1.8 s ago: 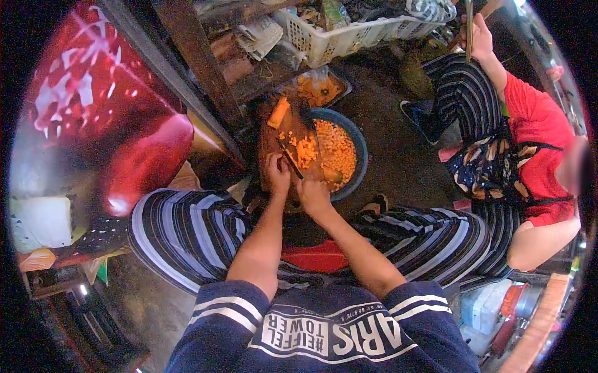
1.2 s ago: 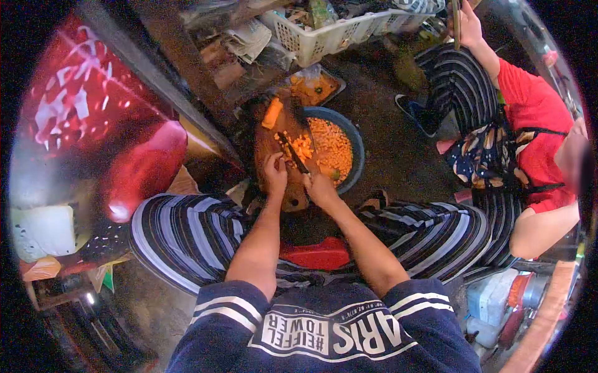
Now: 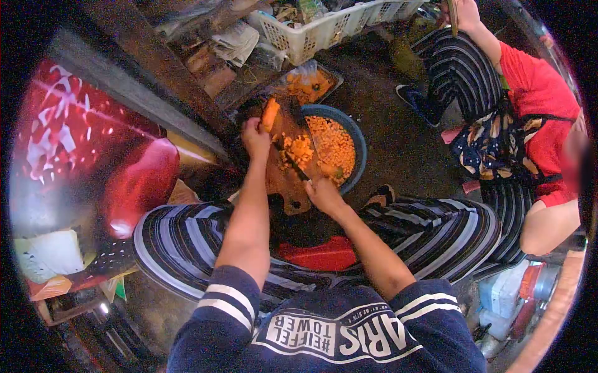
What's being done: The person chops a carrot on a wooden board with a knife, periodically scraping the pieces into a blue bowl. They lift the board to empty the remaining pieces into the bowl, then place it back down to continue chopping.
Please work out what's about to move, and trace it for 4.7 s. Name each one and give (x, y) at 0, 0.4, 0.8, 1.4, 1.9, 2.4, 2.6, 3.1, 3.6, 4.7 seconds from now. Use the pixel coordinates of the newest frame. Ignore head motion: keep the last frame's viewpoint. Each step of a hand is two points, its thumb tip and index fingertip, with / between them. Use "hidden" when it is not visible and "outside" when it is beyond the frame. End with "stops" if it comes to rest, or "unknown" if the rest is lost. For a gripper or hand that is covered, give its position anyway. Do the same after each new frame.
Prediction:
kitchen knife with wooden handle: (298, 171) (313, 164) (301, 166) (321, 149) (338, 154) (351, 154) (357, 158) (353, 153) (351, 143) (322, 156)
long carrot piece: (269, 116) (272, 111) (263, 122) (285, 137) (290, 145) (290, 145) (290, 145) (290, 145) hidden (291, 151)
small pile of diced carrot: (298, 151) (307, 143) hidden hidden hidden hidden hidden hidden hidden hidden
left hand: (262, 125)/(258, 120) (272, 121)/(262, 109) (268, 131)/(255, 125) (289, 148)/(275, 139) (327, 150)/(325, 131) (332, 134)/(329, 123) (330, 125)/(327, 117) (345, 149)/(343, 146) (311, 136)/(304, 125) (293, 167)/(293, 129)
right hand: (307, 181)/(314, 182) (316, 176)/(323, 177) (309, 177)/(315, 177) (327, 160)/(333, 165) (343, 154)/(337, 165) (358, 159)/(355, 174) (355, 162)/(364, 163) (362, 165)/(366, 163) (361, 156)/(370, 155) (327, 169)/(335, 171)

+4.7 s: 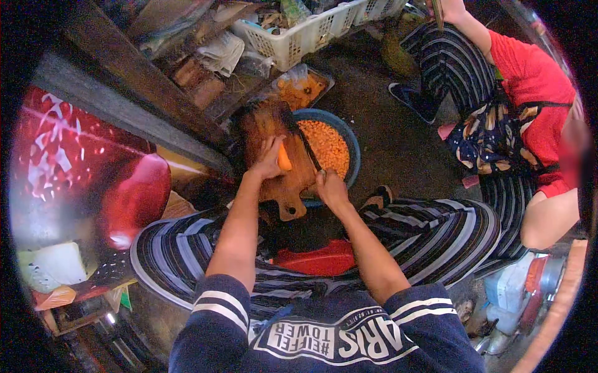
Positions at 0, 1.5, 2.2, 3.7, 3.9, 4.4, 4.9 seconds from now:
kitchen knife with wooden handle: (314, 160) (298, 168) (296, 169) (292, 168) (291, 169) (290, 169) (288, 164)
left hand: (286, 173)/(284, 135) (288, 167)/(280, 148) (285, 167)/(278, 149) (282, 168)/(277, 149) (283, 167)/(278, 150) (283, 165)/(277, 150) (281, 167)/(279, 155)
right hand: (320, 173)/(328, 174) (300, 178)/(309, 184) (299, 181)/(309, 178) (294, 180)/(303, 183) (294, 182)/(304, 181) (294, 182)/(303, 169) (292, 175)/(298, 159)

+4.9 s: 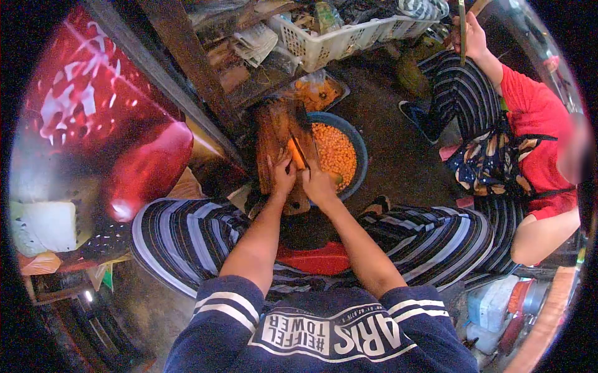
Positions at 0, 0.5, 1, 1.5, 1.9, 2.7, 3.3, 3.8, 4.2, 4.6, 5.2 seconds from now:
kitchen knife with wooden handle: (303, 160) (300, 163) (299, 166) (306, 156) (327, 152) (317, 156) (315, 155) (314, 153) (320, 160) (322, 157) (315, 165)
right hand: (305, 172)/(312, 158) (303, 174)/(309, 180) (301, 180)/(306, 177) (306, 166)/(312, 174) (327, 162)/(336, 158) (318, 168)/(327, 168) (314, 166)/(321, 168) (316, 167)/(321, 169) (324, 173)/(330, 174) (323, 169)/(329, 171) (319, 176)/(324, 178)

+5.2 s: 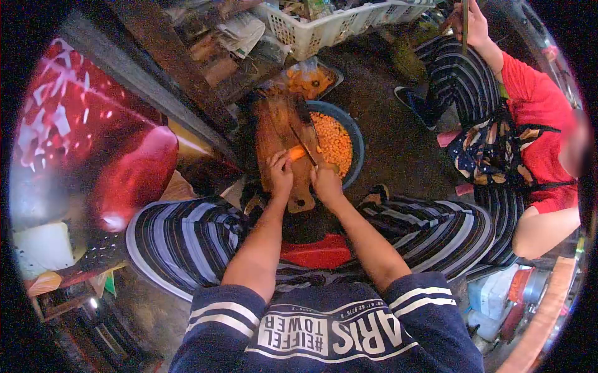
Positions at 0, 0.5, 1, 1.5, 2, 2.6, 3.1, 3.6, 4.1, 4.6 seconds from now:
left hand: (288, 160)/(289, 152) (287, 160)/(288, 153) (288, 159)/(286, 152) (288, 160)/(286, 154) (290, 162)/(287, 151) (298, 150)/(296, 139) stops

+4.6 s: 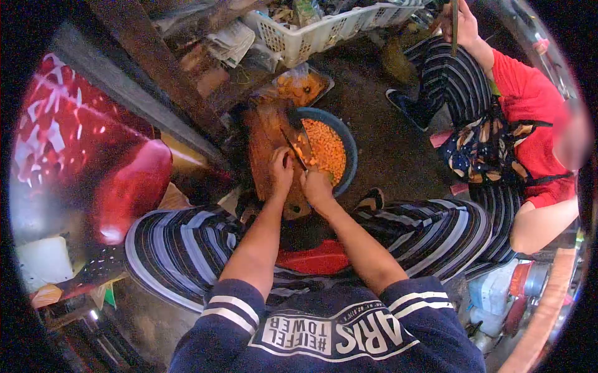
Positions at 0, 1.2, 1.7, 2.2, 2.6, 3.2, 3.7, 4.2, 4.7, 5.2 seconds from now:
kitchen knife with wooden handle: (300, 161) (295, 175) (331, 156) (343, 156) (372, 157) (339, 151) (312, 169) (354, 146) (379, 135) (379, 134)
wooden cutting board: (277, 157) (277, 157) (277, 157) (277, 157) (277, 157) (277, 157) (280, 155) (309, 138) (343, 119) (341, 120)
left hand: (289, 158)/(288, 148) (265, 154)/(267, 142) (278, 154)/(280, 143) (334, 152)/(333, 149) (323, 143)/(319, 142) (269, 144)/(265, 135) (252, 154)/(241, 159) (272, 123)/(273, 123) (291, 144)/(287, 139) (297, 135)/(293, 136)
right hand: (303, 173)/(310, 176) (305, 186)/(311, 184) (331, 168)/(338, 169) (348, 168)/(356, 162) (372, 165)/(380, 160) (342, 162)/(348, 156) (311, 189)/(322, 182) (345, 161)/(346, 161) (368, 142)/(369, 145) (368, 139)/(370, 142)

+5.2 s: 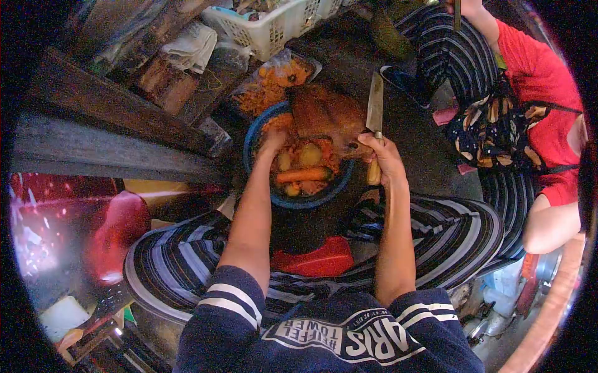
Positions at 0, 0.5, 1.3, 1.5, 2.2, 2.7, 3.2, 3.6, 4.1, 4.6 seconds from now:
kitchen knife with wooden handle: (375, 128) (378, 126) (378, 127) (377, 126) (372, 126) (373, 127) (375, 128) (373, 131) (366, 140) (314, 177)
wooden cutting board: (328, 116) (333, 111) (334, 114) (334, 112) (326, 115) (326, 116) (329, 116) (329, 118) (327, 121) (283, 149)
short carrot piece: hidden hidden hidden hidden hidden (282, 133) (282, 132) (281, 146) (273, 134) (268, 136)
left hand: (286, 130)/(282, 131) (298, 140)/(299, 134) (332, 149)/(330, 137) (331, 153)/(329, 139) (283, 134)/(278, 121) (281, 138)/(280, 131) (277, 138)/(274, 130) (276, 140)/(283, 139) (268, 142)/(270, 132) (260, 145)/(263, 129)
right hand: (362, 136)/(365, 138) (365, 133)/(369, 137) (365, 132)/(368, 135) (365, 132)/(368, 135) (359, 132)/(362, 134) (359, 134)/(362, 135) (362, 137)/(363, 137) (359, 139)/(363, 140) (352, 158)/(357, 155) (303, 200)/(307, 193)

